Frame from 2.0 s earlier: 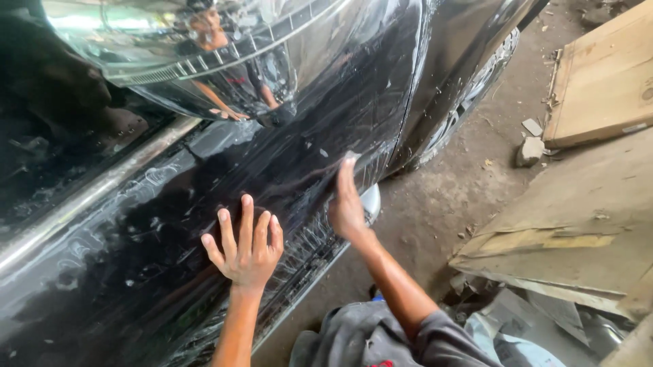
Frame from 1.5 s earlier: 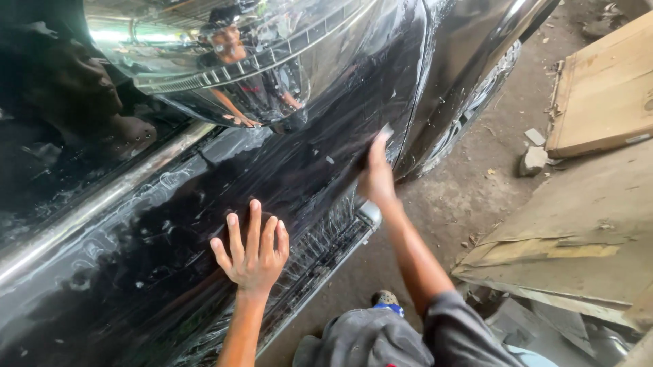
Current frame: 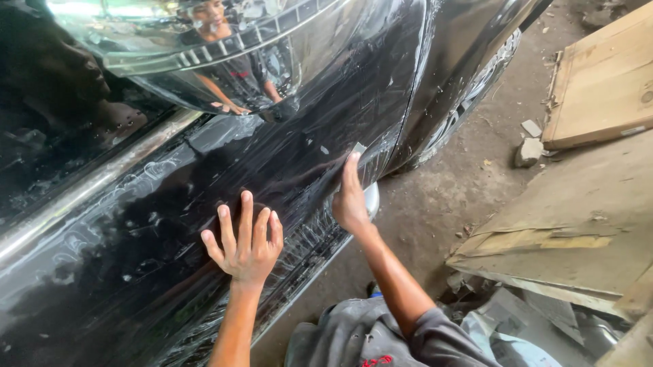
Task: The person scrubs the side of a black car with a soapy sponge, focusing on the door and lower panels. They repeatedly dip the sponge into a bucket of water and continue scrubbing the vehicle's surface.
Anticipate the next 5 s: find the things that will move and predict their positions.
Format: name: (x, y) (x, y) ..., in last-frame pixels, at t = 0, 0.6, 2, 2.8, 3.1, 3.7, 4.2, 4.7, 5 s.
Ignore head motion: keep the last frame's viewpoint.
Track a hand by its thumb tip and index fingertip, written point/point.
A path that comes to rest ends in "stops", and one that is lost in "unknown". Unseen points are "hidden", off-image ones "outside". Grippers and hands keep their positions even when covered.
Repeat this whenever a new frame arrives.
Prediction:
yellow sponge wrapped in grey sandpaper: (356, 154) (383, 151) (377, 180) (423, 205) (436, 193) (410, 175) (387, 207) (387, 219) (379, 208)
left hand: (269, 210)/(263, 209) (271, 214)/(265, 213) (298, 199)/(284, 187) (425, 203)/(409, 189) (437, 195)/(413, 182) (412, 160)/(396, 191) (393, 188)/(379, 221) (395, 193)/(381, 224) (387, 188)/(373, 218)
right hand: (369, 149)/(348, 148) (377, 158)/(386, 142) (383, 188)/(387, 161) (437, 189)/(414, 179) (447, 169)/(426, 162) (466, 28)/(462, 23) (470, 99)/(467, 93) (471, 95)/(468, 90) (472, 90)/(470, 86)

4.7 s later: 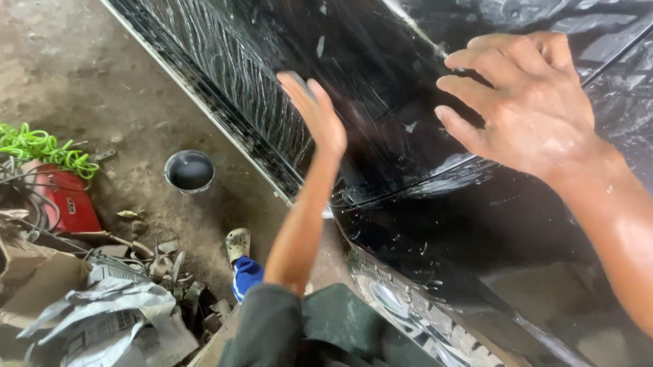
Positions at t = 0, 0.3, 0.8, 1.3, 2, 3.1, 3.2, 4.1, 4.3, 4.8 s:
yellow sponge wrapped in grey sandpaper: (299, 88) (318, 101) (320, 123) (372, 145) (386, 132) hidden hidden (266, 100) (350, 157) (360, 153)
left hand: (329, 101)/(296, 91) (339, 108)/(308, 99) (333, 139)/(338, 136) (368, 163)/(369, 132) (364, 160)/(369, 122) (356, 123)/(319, 100) (368, 143)/(336, 122) (273, 96)/(257, 80) (366, 151)/(339, 124) (382, 152)/(348, 123)
right hand: (448, 107)/(453, 84) (456, 105)/(460, 84) (460, 102)/(463, 81) (392, 144)/(386, 121) (378, 128)/(405, 125) (432, 89)/(434, 58) (435, 91)/(435, 60) (443, 89)/(444, 59) (436, 89)/(438, 59) (433, 95)/(432, 65)

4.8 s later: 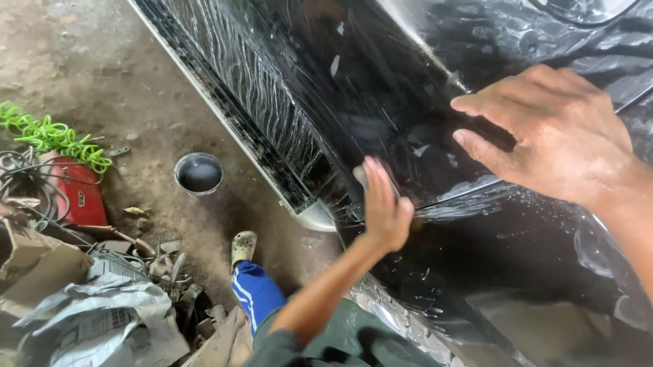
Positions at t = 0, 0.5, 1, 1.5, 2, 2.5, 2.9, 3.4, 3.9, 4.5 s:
yellow sponge wrapped in grey sandpaper: (371, 180) (325, 120) (306, 76) (313, 107) (346, 165) (351, 150) (342, 141) (371, 191) (366, 196) (283, 125)
left hand: (394, 182)/(362, 150) (367, 141)/(335, 108) (347, 91)/(317, 61) (351, 118)/(319, 91) (368, 161)/(340, 135) (371, 172)/(335, 135) (365, 157)/(333, 134) (375, 206)/(360, 180) (378, 210)/(358, 186) (267, 124)/(277, 112)
right hand: (461, 137)/(463, 107) (460, 138)/(462, 109) (455, 136)/(457, 108) (452, 136)/(453, 109) (457, 137)/(457, 107) (454, 135)/(453, 106) (451, 141)/(451, 108) (444, 139)/(444, 110) (439, 144)/(437, 113) (434, 147)/(433, 118)

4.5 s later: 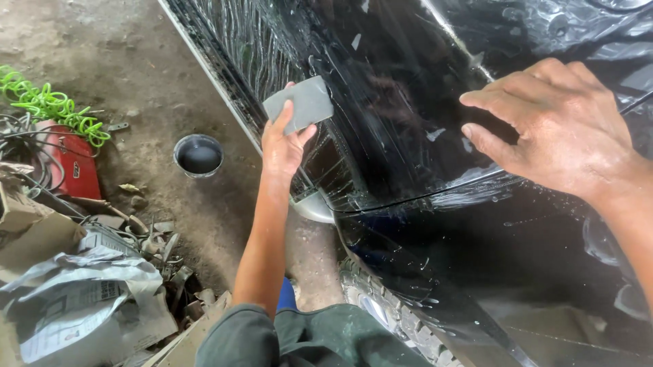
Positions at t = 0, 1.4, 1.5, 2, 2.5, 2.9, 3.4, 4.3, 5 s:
yellow sponge wrapped in grey sandpaper: (299, 105) (389, 187) (352, 131) (323, 93) (309, 86) (300, 85) (290, 75) (304, 58) (380, 167)
left hand: (283, 103)/(293, 91) (401, 182)/(368, 152) (376, 139)/(343, 113) (343, 96)/(316, 81) (336, 99)/(310, 84) (322, 90)/(296, 75) (314, 87)/(293, 70) (331, 68)/(299, 46) (394, 158)/(366, 119)
right hand: (470, 134)/(473, 102) (468, 144)/(469, 105) (466, 148)/(465, 110) (466, 146)/(467, 110) (463, 147)/(463, 112) (461, 134)/(460, 106) (461, 145)/(461, 115) (458, 146)/(458, 118) (460, 144)/(459, 107)

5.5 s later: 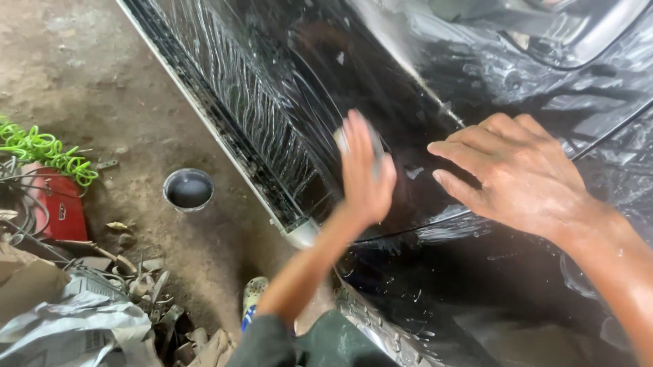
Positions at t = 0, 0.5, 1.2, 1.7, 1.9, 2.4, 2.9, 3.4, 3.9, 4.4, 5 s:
yellow sponge wrapped in grey sandpaper: (362, 146) (376, 147) (368, 236) (407, 223) (388, 247) (365, 215) (363, 210) (361, 204) (348, 187) (330, 162) (307, 93)
left hand: (387, 155)/(357, 116) (402, 165)/(372, 128) (390, 252)/(386, 220) (418, 249)/(410, 213) (413, 262)/(402, 223) (365, 208)/(342, 179) (369, 201)/(339, 179) (371, 199)/(342, 177) (357, 185)/(328, 164) (344, 163)/(314, 144) (337, 108)/(304, 82)
right hand: (442, 179)/(439, 150) (445, 175)/(442, 147) (435, 175)/(434, 150) (431, 178)/(429, 155) (435, 173)/(431, 150) (428, 168)/(426, 147) (426, 166)/(422, 144) (426, 156)/(423, 134) (422, 154)/(417, 130) (419, 158)/(416, 135) (413, 160)/(412, 136)

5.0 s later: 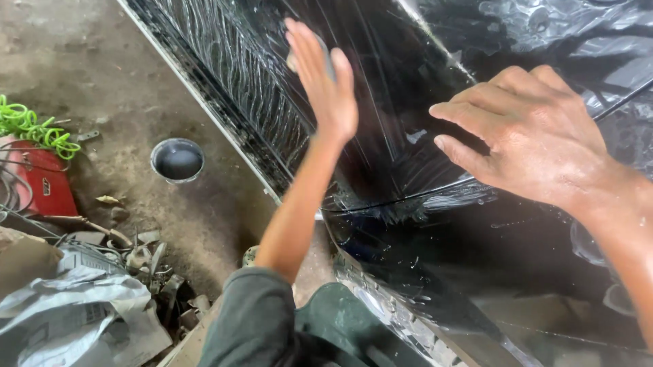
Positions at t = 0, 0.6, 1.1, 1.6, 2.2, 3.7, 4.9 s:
yellow sponge wrapped in grey sandpaper: (314, 59) (392, 180) (378, 193) (359, 178) (296, 94) (399, 221) (360, 196)
left hand: (350, 78)/(311, 46) (410, 173)/(379, 133) (393, 190)/(365, 155) (366, 164)/(333, 138) (320, 100)/(284, 78) (428, 241)/(424, 202) (367, 178)/(333, 152)
right hand: (442, 141)/(443, 113) (447, 141)/(448, 109) (438, 146)/(436, 114) (439, 144)/(438, 114) (429, 145)/(427, 115) (459, 85)/(461, 83) (453, 106)/(461, 92)

